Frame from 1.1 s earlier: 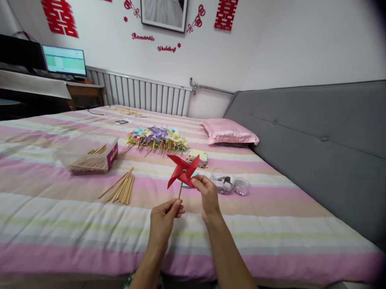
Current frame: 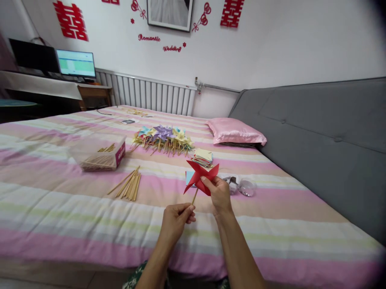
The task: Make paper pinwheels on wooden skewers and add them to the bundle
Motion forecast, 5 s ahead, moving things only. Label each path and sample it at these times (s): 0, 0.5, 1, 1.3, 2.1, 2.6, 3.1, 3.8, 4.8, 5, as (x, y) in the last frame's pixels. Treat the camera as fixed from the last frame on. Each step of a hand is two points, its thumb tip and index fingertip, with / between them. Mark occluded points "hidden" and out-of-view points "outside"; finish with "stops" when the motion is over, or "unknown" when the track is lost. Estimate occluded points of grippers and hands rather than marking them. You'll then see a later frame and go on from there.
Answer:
red paper pinwheel on a skewer: (201, 177) (201, 179) (188, 172) (189, 173) (182, 171) (176, 170) (179, 181) (204, 182) (165, 140) (151, 131)
left hand: (196, 206)/(197, 210) (197, 206)/(197, 211) (188, 200)/(188, 201) (189, 200)/(189, 202) (186, 201)/(185, 198) (182, 200)/(183, 196) (156, 243)/(160, 229) outside (80, 192)/(75, 188) (79, 192)/(76, 189)
right hand: (201, 176)/(202, 176) (201, 176)/(200, 176) (196, 180)/(197, 187) (199, 178)/(201, 185) (204, 178)/(206, 184) (177, 196)/(178, 194) (172, 211)/(173, 212) (191, 214)/(194, 211) (157, 160)/(158, 160) (145, 148)/(145, 147)

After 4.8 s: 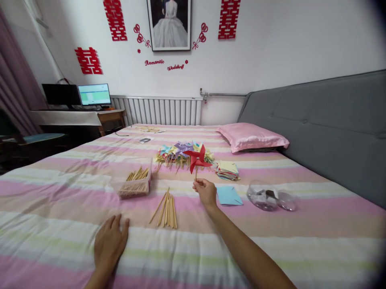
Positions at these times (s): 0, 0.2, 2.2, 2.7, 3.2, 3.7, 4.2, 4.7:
red paper pinwheel on a skewer: (198, 159) (179, 150) (169, 149) stops
left hand: (127, 219)/(120, 215) (126, 220)/(120, 216) (127, 219)/(123, 215) (135, 226)/(127, 216) unknown
right hand: (195, 181)/(194, 180) (176, 168)/(176, 167) (177, 185)/(176, 184) (241, 226)/(238, 216) (245, 241)/(244, 222) (307, 230)/(314, 222) outside (312, 217)/(328, 203)

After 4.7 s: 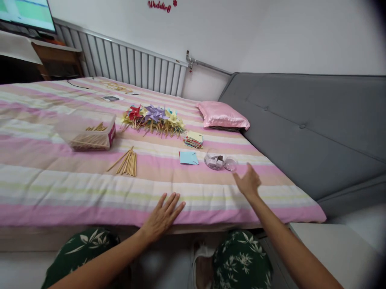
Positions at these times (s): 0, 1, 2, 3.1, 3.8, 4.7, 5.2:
light blue paper square: (189, 157) (188, 158) (201, 151) (177, 179) (177, 181) (185, 189) (187, 188)
left hand: (174, 220)/(186, 205) (174, 176)/(174, 174) (173, 174)/(172, 172) (184, 187)/(185, 174) (183, 191)/(170, 171) (166, 173)/(165, 164) (168, 170)/(170, 167)
right hand: (235, 173)/(248, 165) (188, 164)/(188, 160) (204, 155)/(203, 154) (178, 179)/(181, 169) (181, 175)/(183, 170) (197, 179)/(195, 176) (196, 179)/(193, 178)

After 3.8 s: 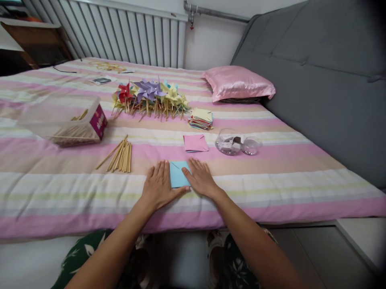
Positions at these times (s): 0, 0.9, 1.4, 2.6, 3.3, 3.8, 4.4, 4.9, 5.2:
light blue paper square: (180, 173) (191, 182) (194, 182) (191, 171) (190, 172) (189, 169) (187, 171) (191, 173) (191, 173)
left hand: (187, 188)/(169, 163) (163, 166)/(162, 155) (164, 164)/(168, 158) (179, 171)/(179, 160) (190, 178)/(190, 164) (190, 179)/(186, 164) (183, 177)/(175, 163) (176, 168)/(178, 168) (176, 165)/(181, 168)
right hand: (183, 168)/(186, 159) (205, 171)/(202, 166) (203, 171)/(199, 170) (200, 173)/(202, 165) (183, 176)/(190, 160) (183, 176)/(192, 161) (188, 172)/(198, 160) (204, 166)/(204, 164) (199, 168)/(200, 159)

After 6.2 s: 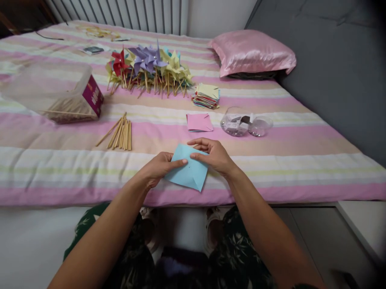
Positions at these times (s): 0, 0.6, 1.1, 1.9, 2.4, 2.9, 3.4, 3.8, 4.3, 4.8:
light blue paper square: (189, 167) (173, 153) (177, 160) (178, 160) (179, 159) (175, 151) (180, 153) (183, 161) stops
left hand: (191, 161)/(191, 164) (173, 147)/(176, 149) (177, 153)/(178, 158) (179, 154)/(183, 158) (183, 159)/(182, 160) (178, 150)/(179, 148) (183, 151)/(181, 151) (172, 143)/(175, 153) (184, 159)/(184, 160) (184, 160)/(183, 161)
right hand: (190, 156)/(188, 144) (197, 166)/(188, 154) (189, 171)/(187, 170) (184, 161)/(190, 164) (184, 160)/(190, 164) (182, 153)/(192, 137) (185, 150)/(186, 153) (185, 155)/(185, 156) (186, 157)/(187, 159) (185, 151)/(192, 156)

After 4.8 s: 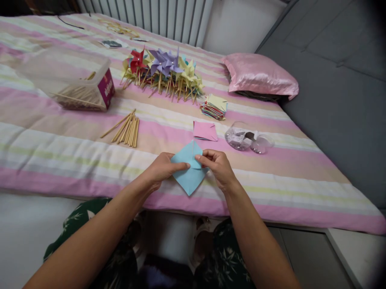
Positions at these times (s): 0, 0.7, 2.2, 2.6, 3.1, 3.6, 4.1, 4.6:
light blue paper square: (190, 168) (179, 151) (182, 153) stops
left hand: (192, 165)/(189, 166) (178, 149)/(176, 148) (184, 153)/(182, 156) (187, 155)/(184, 158) (189, 155)/(187, 158) (189, 156)/(187, 159) (189, 156)/(185, 158) (186, 154)/(182, 156)
right hand: (195, 157)/(200, 163) (210, 153)/(209, 144) (189, 157)/(190, 162) (189, 156)/(191, 163) (190, 155)/(193, 163) (190, 155)/(194, 164) (189, 155)/(195, 164) (207, 145)/(208, 152)

